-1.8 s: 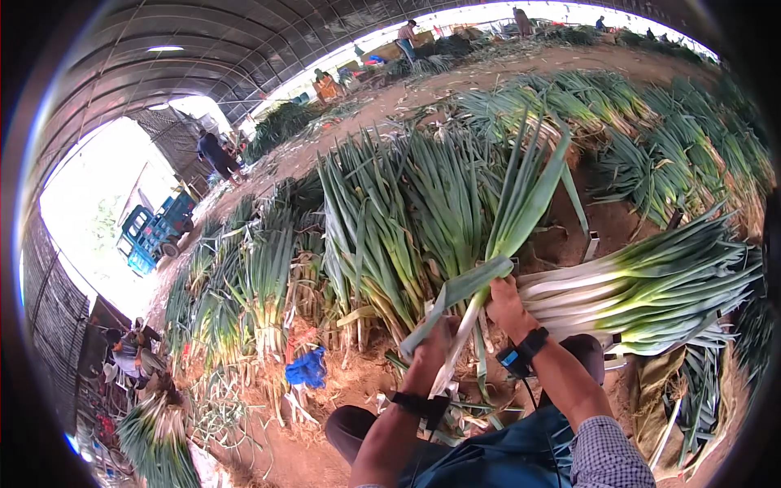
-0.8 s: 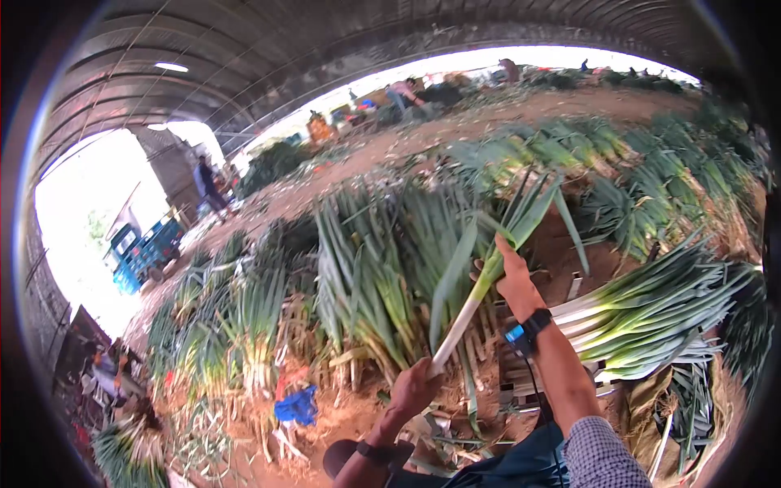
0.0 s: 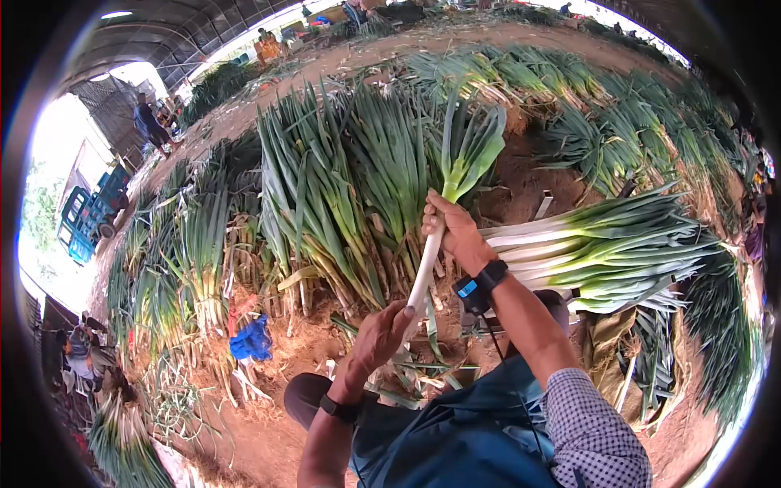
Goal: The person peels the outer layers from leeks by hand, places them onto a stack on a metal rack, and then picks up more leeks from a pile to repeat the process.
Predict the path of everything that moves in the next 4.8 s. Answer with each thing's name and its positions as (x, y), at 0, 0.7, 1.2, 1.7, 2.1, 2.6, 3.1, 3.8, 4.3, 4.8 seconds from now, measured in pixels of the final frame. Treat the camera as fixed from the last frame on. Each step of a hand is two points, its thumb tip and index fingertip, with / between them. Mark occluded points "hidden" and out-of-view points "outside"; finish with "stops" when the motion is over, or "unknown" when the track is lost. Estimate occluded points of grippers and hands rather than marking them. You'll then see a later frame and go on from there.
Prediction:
leek with long white stalk and green leaves: (444, 210) (495, 186) (503, 186) (513, 186) (511, 195) (513, 196) (510, 193) (473, 209) (500, 202) (509, 200)
left hand: (411, 310)/(409, 310) (352, 328)/(344, 333) (405, 260)/(413, 263) (359, 321)/(357, 332) (411, 283)/(401, 263) (411, 289)/(404, 270) (388, 285)/(390, 290) (383, 301)/(393, 306) (352, 310)/(344, 309) (408, 334)/(400, 321)
right hand: (434, 190)/(433, 199) (496, 162)/(494, 172) (509, 164)/(505, 176) (517, 162)/(514, 174) (511, 170)/(508, 182) (512, 172)/(510, 183) (509, 170)/(508, 178) (472, 191)/(475, 192) (489, 185)/(490, 193) (547, 156)/(528, 154)

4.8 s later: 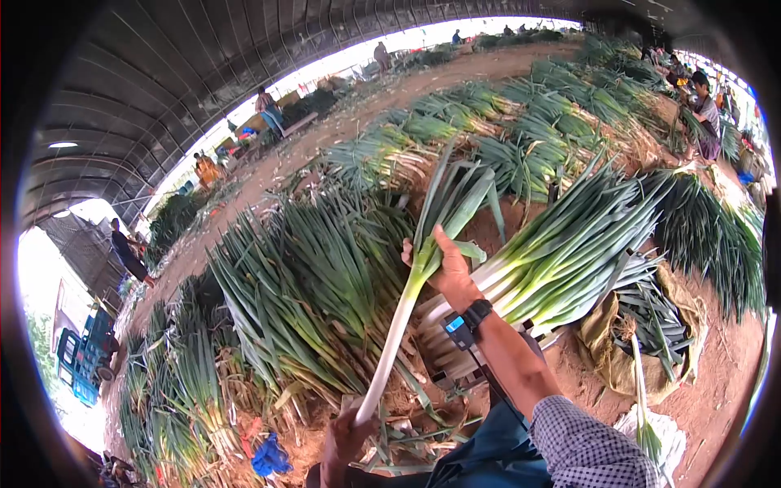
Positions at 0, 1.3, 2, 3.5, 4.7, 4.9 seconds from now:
leek with long white stalk and green leaves: (416, 281) (526, 268) (495, 264) (510, 258) stops
left hand: (375, 421)/(367, 412) (435, 347)/(429, 347) (366, 370)/(363, 369) (465, 294)/(459, 289) (458, 297)/(455, 299) (458, 297)/(452, 296)
right hand: (437, 225)/(422, 230) (566, 266)/(568, 260) (495, 273)/(495, 261) (490, 277)/(491, 272) (516, 254)/(520, 250) (514, 254)/(517, 252)

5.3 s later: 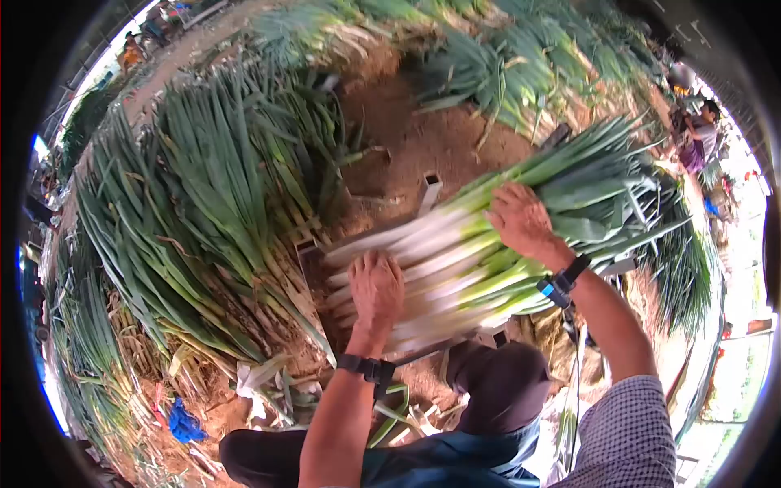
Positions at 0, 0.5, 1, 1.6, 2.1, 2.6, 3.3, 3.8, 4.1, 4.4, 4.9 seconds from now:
leek with long white stalk and green leaves: (478, 223) (465, 234) (466, 235) (466, 235) (466, 235) (466, 235) (466, 235) (466, 235) hidden hidden hidden
leek with drooping green leaves: hidden hidden hidden (246, 350) (280, 297) (281, 300) (251, 324) (216, 354) (198, 389) (202, 413) outside
left hand: (394, 260)/(385, 255) (294, 303)/(295, 288) (231, 364)/(218, 358) (296, 370)/(300, 372) (328, 337)/(319, 341) (327, 340)/(314, 344) (298, 368)/(299, 362) (270, 400)/(274, 396) (263, 422)/(267, 416) (293, 460)/(275, 445) outside
right hand: (492, 217)/(498, 208) (490, 207)/(495, 201) (291, 390)/(288, 388) (322, 399)/(317, 395) (349, 416)/(340, 406) (350, 411)/(350, 403) (339, 484)/(347, 478) (308, 462)/(303, 452) (247, 384)/(245, 383) (192, 382)/(201, 373) (118, 436)/(128, 436)

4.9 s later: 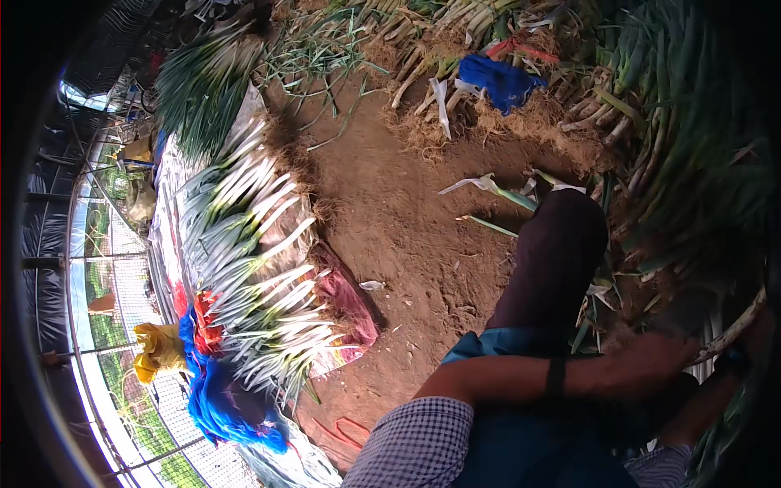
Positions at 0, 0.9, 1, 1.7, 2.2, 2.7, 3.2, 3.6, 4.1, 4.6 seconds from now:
leek with drooping green leaves: (757, 303) (712, 190) (706, 199) (741, 254) (732, 232) (765, 239) (766, 240) (761, 248) (765, 256) (753, 258)
left hand: (669, 368)/(688, 341) (667, 258)/(667, 283) (657, 280)/(648, 295) (731, 269)/(728, 280) (656, 246)/(646, 254) (716, 280)/(703, 284) (724, 284)/(713, 305) (724, 284)/(716, 300) (721, 287)/(713, 281) (706, 291)/(705, 279)

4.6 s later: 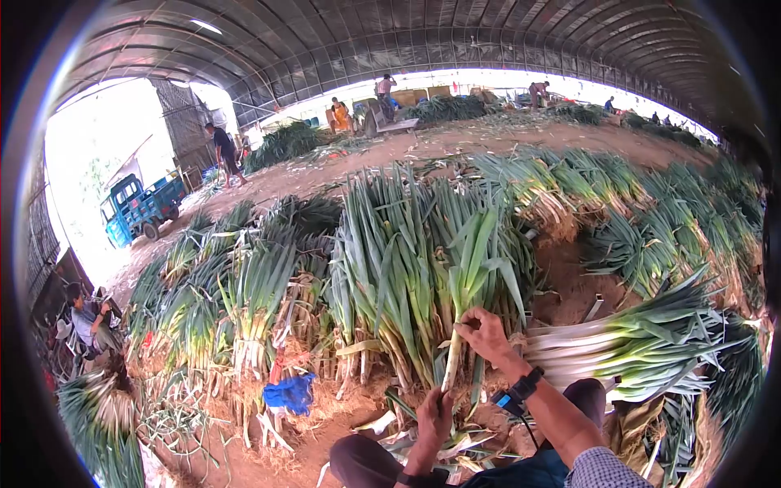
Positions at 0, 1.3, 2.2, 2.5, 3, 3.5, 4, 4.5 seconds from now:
leek with drooping green leaves: (460, 329) (482, 326) (481, 320) (481, 323) (485, 319) (508, 307) (490, 331) (490, 334)
left hand: (451, 394)/(445, 390) (462, 387)/(454, 365) (453, 368)/(437, 375) (452, 368)/(445, 376) (447, 364)/(438, 364) (404, 401)/(395, 385) (479, 364)/(469, 365) (469, 357)/(475, 363)
right hand: (458, 325)/(466, 322) (480, 306)/(479, 309) (482, 304)/(479, 304) (489, 303)/(480, 306) (495, 300)/(483, 305) (528, 276)/(510, 284) (490, 304)/(491, 307) (494, 310)/(489, 313)

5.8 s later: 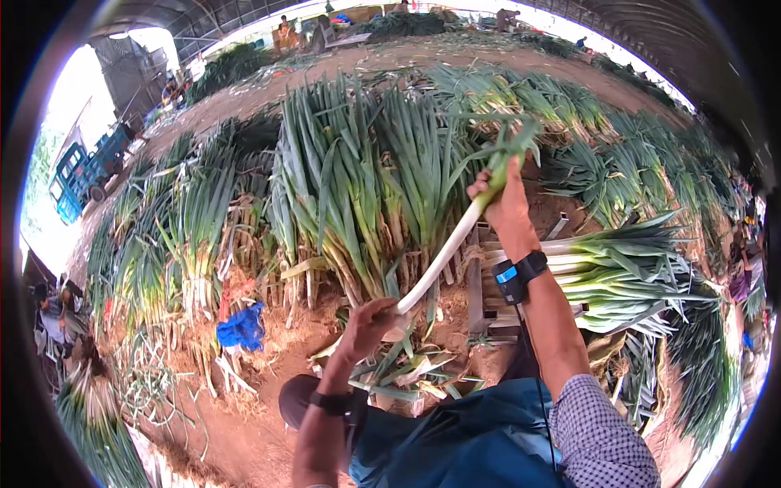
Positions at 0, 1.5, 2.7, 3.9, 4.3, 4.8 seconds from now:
leek with drooping green leaves: (482, 201) (494, 218) (507, 191) (530, 222) stops
left hand: (397, 317)/(392, 298) (382, 324)/(378, 323) (433, 300)/(426, 284) (465, 284)/(459, 281) (477, 272)/(474, 268) (482, 266)/(474, 256)
right hand: (515, 159)/(490, 173) (499, 189)/(492, 204) (496, 180)/(486, 194) (529, 207)/(520, 226) (524, 208)/(516, 224) (521, 211)/(510, 223)

